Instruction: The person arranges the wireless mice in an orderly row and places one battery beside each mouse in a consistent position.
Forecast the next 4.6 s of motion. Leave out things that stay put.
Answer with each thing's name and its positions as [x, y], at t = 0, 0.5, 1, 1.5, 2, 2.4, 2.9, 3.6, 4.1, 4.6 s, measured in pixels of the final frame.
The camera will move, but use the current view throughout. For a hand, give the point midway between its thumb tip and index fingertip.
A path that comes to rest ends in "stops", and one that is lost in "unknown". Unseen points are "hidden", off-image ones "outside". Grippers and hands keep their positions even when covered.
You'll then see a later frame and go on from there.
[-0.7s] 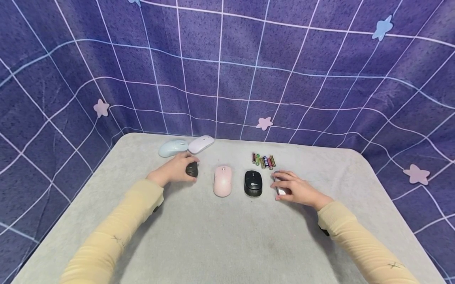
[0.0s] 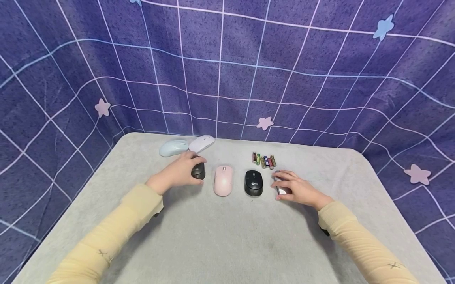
black wireless mouse: [198, 170] [203, 174] [207, 184] [214, 197] [219, 210] [222, 216] stops
left hand: [200, 172] [205, 177] [209, 186] [216, 199] [222, 211] [225, 219] [226, 221] [226, 221] [224, 209] [218, 190]

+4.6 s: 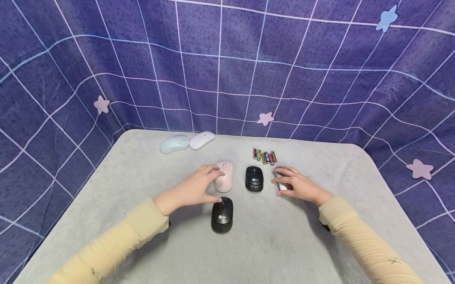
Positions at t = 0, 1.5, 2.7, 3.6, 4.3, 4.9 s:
light blue wireless mouse: [174, 144] [174, 144] [182, 143] [182, 144] [184, 147] [191, 149]
left hand: [218, 187] [185, 147] [179, 144] [176, 143] [179, 147] [186, 152]

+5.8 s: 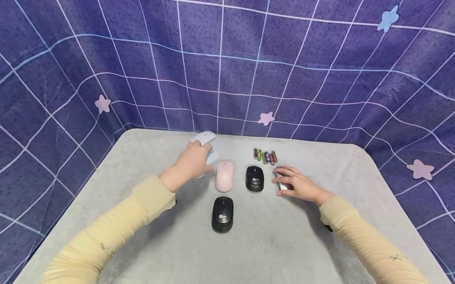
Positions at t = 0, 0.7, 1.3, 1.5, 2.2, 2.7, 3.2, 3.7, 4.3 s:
light blue wireless mouse: [210, 161] [230, 174] [251, 189] [255, 195] [259, 210] [260, 212] [257, 214] [255, 218] [254, 218]
left hand: [206, 159] [226, 173] [246, 188] [251, 193] [257, 204] [256, 207] [256, 210] [256, 222] [251, 227]

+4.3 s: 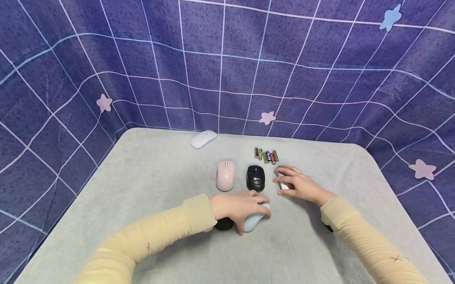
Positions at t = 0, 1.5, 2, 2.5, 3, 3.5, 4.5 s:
left hand: [252, 226] [265, 220] [265, 221] [260, 214] [251, 188] [235, 160] [208, 137]

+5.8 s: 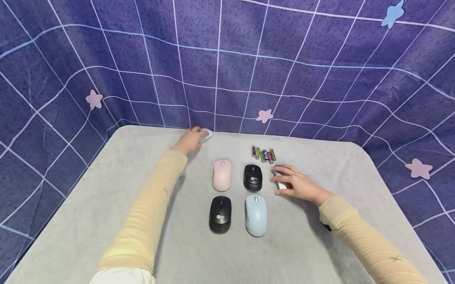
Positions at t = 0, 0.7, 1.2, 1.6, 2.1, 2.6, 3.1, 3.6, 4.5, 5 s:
flat white wireless mouse: [204, 136] [202, 142] [200, 146] [200, 147] [203, 149] [225, 168] [259, 194] [282, 203] [290, 210] [291, 210]
left hand: [200, 138] [199, 142] [200, 150] [202, 149] [207, 150] [230, 168] [263, 195] [288, 208] [291, 218] [294, 218]

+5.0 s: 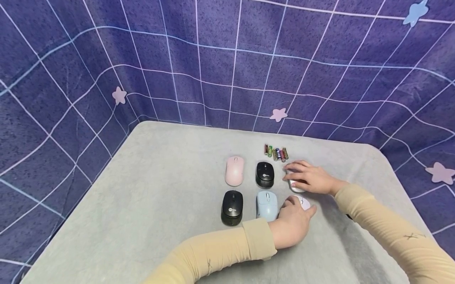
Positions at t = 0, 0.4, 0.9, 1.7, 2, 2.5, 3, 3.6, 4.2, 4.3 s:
flat white wireless mouse: [302, 207] [302, 215] [299, 218] [306, 219] [315, 221] [316, 220] [315, 220] [309, 218] stops
left hand: [305, 215] [303, 218] [294, 224] [304, 224] [309, 227] [310, 227] [309, 227] [292, 204] [268, 166] [264, 161]

